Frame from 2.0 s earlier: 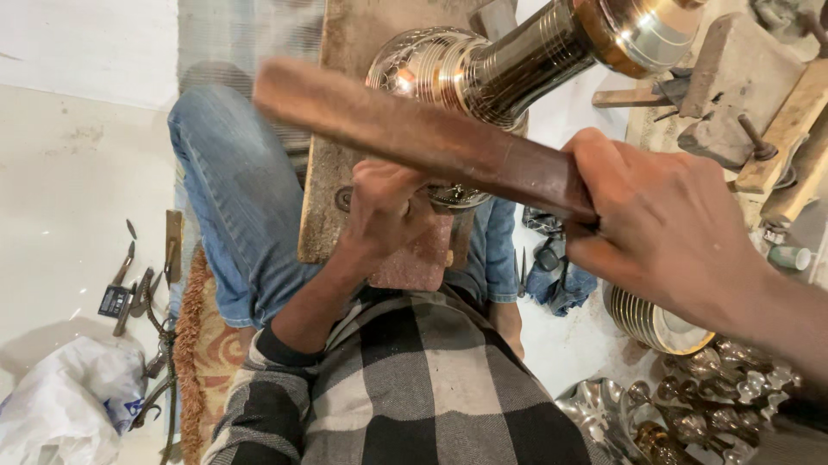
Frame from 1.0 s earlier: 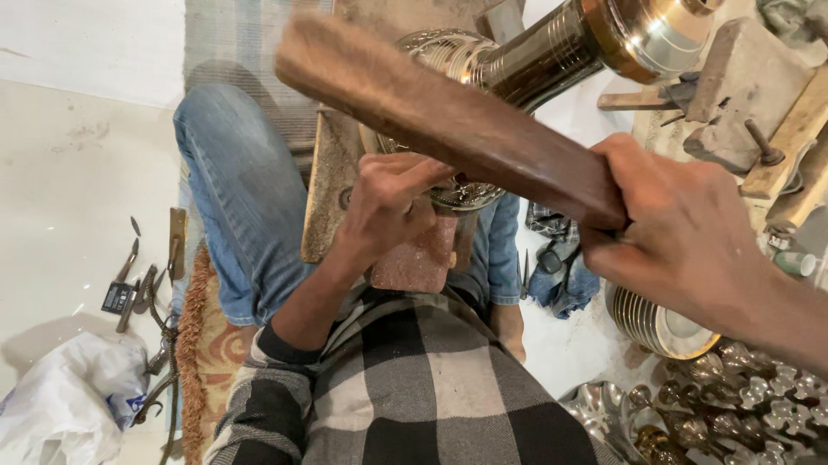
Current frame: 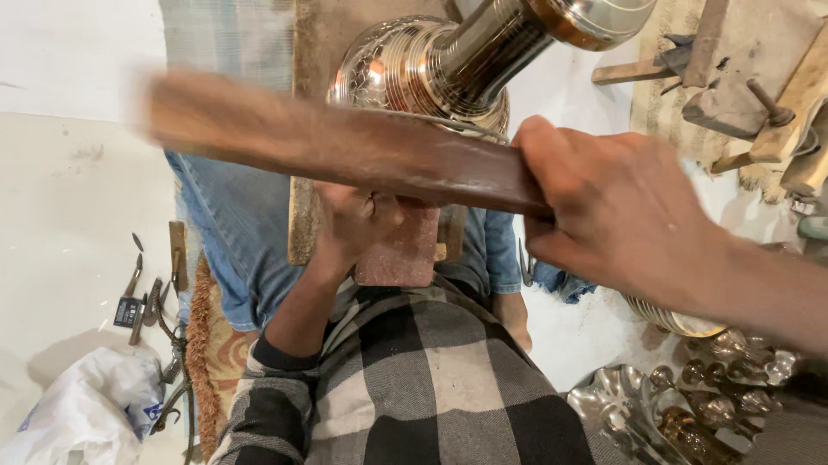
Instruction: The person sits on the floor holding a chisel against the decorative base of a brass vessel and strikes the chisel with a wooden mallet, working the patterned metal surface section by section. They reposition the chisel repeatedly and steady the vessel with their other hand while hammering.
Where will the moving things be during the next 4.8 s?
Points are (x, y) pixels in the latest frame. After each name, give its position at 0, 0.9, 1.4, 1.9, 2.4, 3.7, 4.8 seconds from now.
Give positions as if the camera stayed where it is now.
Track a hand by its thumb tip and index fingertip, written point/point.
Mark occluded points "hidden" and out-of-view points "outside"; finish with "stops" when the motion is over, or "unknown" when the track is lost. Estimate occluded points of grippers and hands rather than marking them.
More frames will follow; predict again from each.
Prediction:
wooden mallet: (356, 145) (297, 147) (377, 141) (401, 166) (515, 140) (629, 128) (425, 85)
small metal chisel: hidden hidden hidden hidden hidden (425, 126) (420, 155)
left hand: (388, 172)/(404, 169) (404, 180)/(397, 171) (395, 180)/(400, 175) (409, 198)/(415, 166) (429, 201)/(452, 156) (420, 151)/(426, 109) (390, 161)/(409, 142)
right hand: (546, 203)/(548, 166) (539, 199)/(537, 174) (537, 204)/(541, 169) (540, 216)/(547, 175) (560, 215)/(586, 180) (511, 239)/(532, 223) (535, 200)/(536, 132)

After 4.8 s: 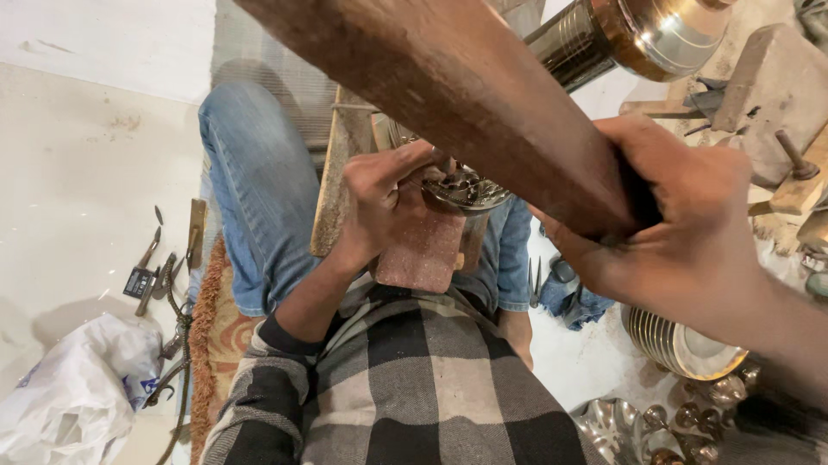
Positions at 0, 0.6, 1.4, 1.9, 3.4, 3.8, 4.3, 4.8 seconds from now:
wooden mallet: (466, 97) (394, 114) (405, 122) (443, 150) (429, 131) (366, 84) (410, 117) (406, 115)
small metal chisel: (445, 164) hidden hidden hidden (421, 174) (433, 173) stops
left hand: (415, 166)/(437, 151) (411, 175)/(437, 163) (412, 179)/(435, 168) (412, 166)/(427, 163) (405, 154)/(418, 138) (403, 155)/(422, 144) (402, 159)/(424, 142) (404, 152)/(427, 151)
right hand: (560, 222)/(570, 155) (571, 216)/(579, 176) (575, 223)/(575, 175) (597, 237)/(596, 190) (584, 218)/(600, 149) (545, 211)/(571, 146) (576, 217)/(594, 152) (576, 209)/(584, 161)

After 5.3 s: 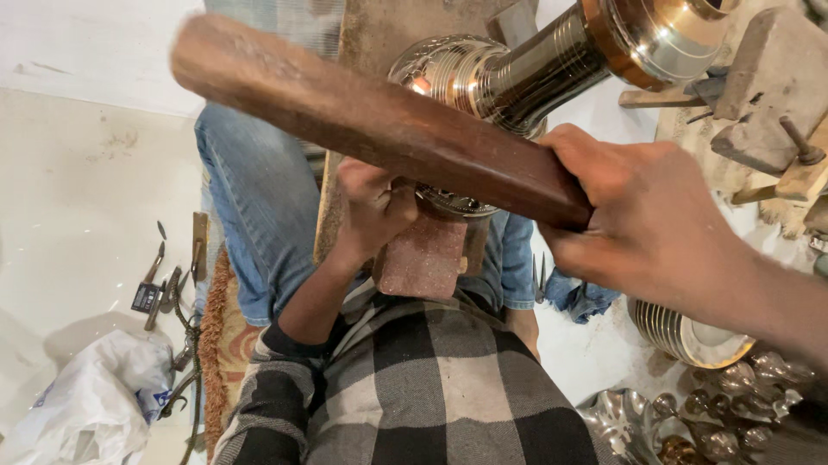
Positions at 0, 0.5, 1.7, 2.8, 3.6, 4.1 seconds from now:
wooden mallet: (388, 125) (397, 101) (387, 141) (422, 116) (509, 115) (442, 103)
small metal chisel: hidden hidden hidden (436, 171) (435, 143) (431, 163)
left hand: (404, 176)/(425, 160) (408, 157)/(430, 154) (390, 171)/(421, 161) (400, 161)/(433, 142) (424, 163)/(439, 125) (397, 162)/(430, 140)
right hand: (550, 230)/(565, 187) (568, 231)/(572, 172) (587, 225)/(594, 187) (562, 220)/(578, 165) (522, 243)/(546, 192) (583, 245)/(583, 172)

